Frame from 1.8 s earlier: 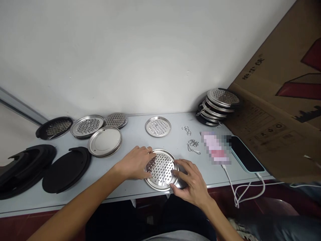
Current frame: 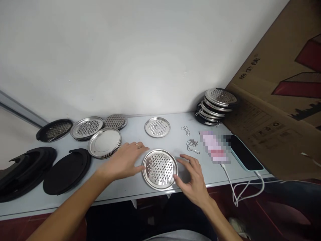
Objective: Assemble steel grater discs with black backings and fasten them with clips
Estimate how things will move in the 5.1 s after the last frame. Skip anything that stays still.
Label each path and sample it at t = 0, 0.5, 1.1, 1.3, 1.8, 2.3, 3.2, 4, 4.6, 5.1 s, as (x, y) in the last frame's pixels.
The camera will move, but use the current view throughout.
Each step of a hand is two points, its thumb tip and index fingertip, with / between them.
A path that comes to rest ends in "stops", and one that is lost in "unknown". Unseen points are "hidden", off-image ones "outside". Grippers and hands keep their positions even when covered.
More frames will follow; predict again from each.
steel tray with spiked grater disc: (160, 169) (160, 169) (160, 169) (160, 169) (160, 169) (160, 169) (160, 169) (156, 178) (152, 185) (150, 192)
slotted steel grater lid: (88, 127) (88, 127) (88, 127) (88, 127) (88, 126) (87, 111) (158, 169) (157, 175) (152, 183) (150, 190)
left hand: (144, 167)/(149, 151) (107, 155)/(103, 152) (107, 152)/(105, 152) (93, 137)/(92, 134) (85, 136)/(86, 135) (77, 119)/(76, 120) (145, 166)/(142, 161) unknown
right hand: (175, 173)/(176, 161) (178, 166)/(179, 157) (178, 166)/(179, 158) (178, 165)/(179, 158) (179, 164)/(180, 158) (179, 164)/(180, 158) (171, 171)/(173, 161) (169, 170)/(172, 166) (162, 176)/(159, 168) (163, 179)/(164, 161)

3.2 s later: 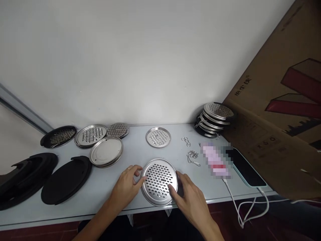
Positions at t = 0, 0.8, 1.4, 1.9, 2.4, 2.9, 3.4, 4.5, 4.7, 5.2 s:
steel tray with spiked grater disc: (159, 185) (156, 190) (153, 198) (151, 205) (145, 210) (149, 208) (150, 206) (153, 205) (157, 204) (159, 204)
slotted steel grater lid: (159, 180) (158, 187) (153, 195) (150, 202) (144, 208) (148, 206) (150, 202) (154, 199) (157, 199) (159, 201)
right hand: (172, 184)/(174, 173) (170, 181)/(173, 178) (164, 188)/(160, 179) (164, 191)/(165, 173) (155, 200)/(159, 178) (161, 194)/(163, 178) (161, 195)/(163, 177) (165, 194)/(167, 180) (167, 195)/(168, 181) (172, 196)/(155, 191)

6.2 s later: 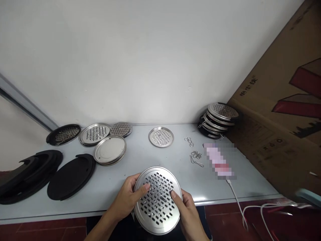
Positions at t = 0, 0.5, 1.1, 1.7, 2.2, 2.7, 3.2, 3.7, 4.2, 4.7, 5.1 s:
steel tray with spiked grater disc: (157, 202) (158, 196) (161, 184) (164, 180) (178, 175) (169, 176) (162, 176) (159, 176) (159, 177) (157, 180) (158, 180)
slotted steel grater lid: (158, 199) (158, 193) (162, 179) (165, 176) (179, 172) (170, 173) (163, 173) (159, 173) (158, 174) (156, 178) (158, 178)
black round backing: (71, 176) (71, 176) (71, 176) (71, 181) (145, 193) (151, 182) (152, 178) (153, 177) (154, 177) (154, 180) (155, 179)
left hand: (152, 185)/(156, 178) (148, 186)/(152, 182) (104, 192)/(103, 182) (64, 211)/(72, 193) (117, 203)/(135, 205) (138, 183)/(135, 167) (144, 197)/(139, 161) (145, 199)/(140, 161) (148, 202)/(142, 162) (149, 205)/(142, 162) (150, 203)/(145, 162)
right hand: (172, 190)/(166, 188) (170, 183)/(165, 179) (172, 174)/(171, 166) (175, 173)/(173, 166) (188, 170)/(186, 162) unknown

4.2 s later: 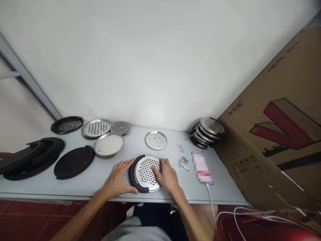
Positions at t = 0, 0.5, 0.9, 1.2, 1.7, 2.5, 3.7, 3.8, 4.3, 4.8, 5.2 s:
steel tray with spiked grater disc: (149, 175) (147, 177) (148, 177) (149, 184) (153, 177) hidden hidden hidden hidden hidden hidden
slotted steel grater lid: (149, 173) (147, 175) (149, 175) (149, 182) (154, 175) hidden hidden hidden hidden hidden hidden
black round backing: (145, 174) (145, 176) (146, 176) (147, 182) (150, 178) (147, 175) stops
small metal snap clip: (186, 169) (186, 169) (186, 169) (186, 169) (186, 169) hidden (184, 169) (184, 168) (186, 173) (171, 175) (167, 176)
small metal key ring: hidden hidden hidden hidden hidden hidden (179, 144) (179, 144) (178, 168) (164, 182) (159, 185)
left hand: (137, 195)/(136, 160) (138, 197)/(137, 160) (139, 196)/(139, 161) (136, 205)/(146, 175) (140, 172)/(139, 172) (136, 188)/(142, 167) (180, 148)/(179, 143) (180, 148)/(179, 143) (176, 166)/(175, 171) (161, 180)/(162, 183) (155, 181)/(158, 186)
right hand: (154, 166)/(157, 162) (148, 165)/(152, 162) (151, 167)/(154, 156) (150, 185)/(154, 168) (162, 186)/(162, 179) (177, 168)/(179, 163) (185, 169)/(185, 172) (186, 169)/(185, 172) (187, 172)/(183, 177) (171, 174)/(170, 180) (168, 176)/(166, 181)

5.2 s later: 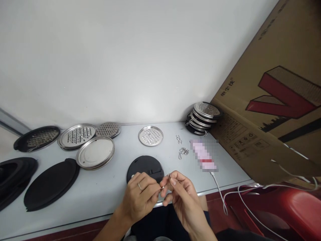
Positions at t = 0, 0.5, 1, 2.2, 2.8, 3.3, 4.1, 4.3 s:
small metal snap clip: (169, 177) (172, 181) (176, 190) (169, 193) (166, 200) (165, 198) stops
small metal key ring: (161, 189) (163, 192) (166, 199) (165, 198) (163, 203) (163, 204) (164, 206) (164, 206)
left hand: (155, 185)/(160, 191) (158, 192)/(161, 193) (156, 198)/(165, 204) (162, 200)/(163, 205) (164, 208)/(161, 211) (163, 203)/(163, 209) (164, 205)/(164, 209) (165, 206)/(164, 210)
right hand: (170, 177)/(169, 184) (173, 181)/(171, 187) (174, 185)/(175, 193) (171, 187)/(169, 193) (167, 202)/(167, 209) (164, 197)/(165, 201) (164, 197)/(164, 203) (165, 197)/(165, 205)

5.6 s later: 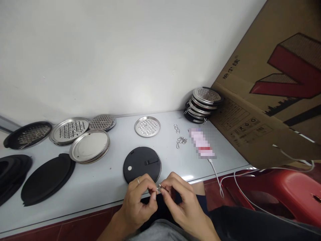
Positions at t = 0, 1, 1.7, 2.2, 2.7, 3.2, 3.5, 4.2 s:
small metal snap clip: (160, 188) (164, 192) (163, 187) (161, 192) (164, 190) (167, 189) (168, 193) (170, 188)
small metal key ring: (157, 191) (160, 190) (160, 186) (157, 191) (157, 192) (161, 190) (163, 192) (164, 191)
left hand: (155, 190)/(155, 196) (155, 190)/(155, 196) (156, 185)/(159, 190) (154, 188)/(155, 196) (158, 186)/(156, 196) (161, 194)/(162, 197) (166, 192)/(161, 201) (169, 196)/(166, 194)
right hand: (163, 191)/(160, 195) (165, 193)/(159, 197) (168, 193)/(157, 189) (164, 198)/(157, 195) (174, 194)/(164, 190) (176, 193)/(169, 193) (175, 196)/(167, 203) (171, 185)/(168, 187)

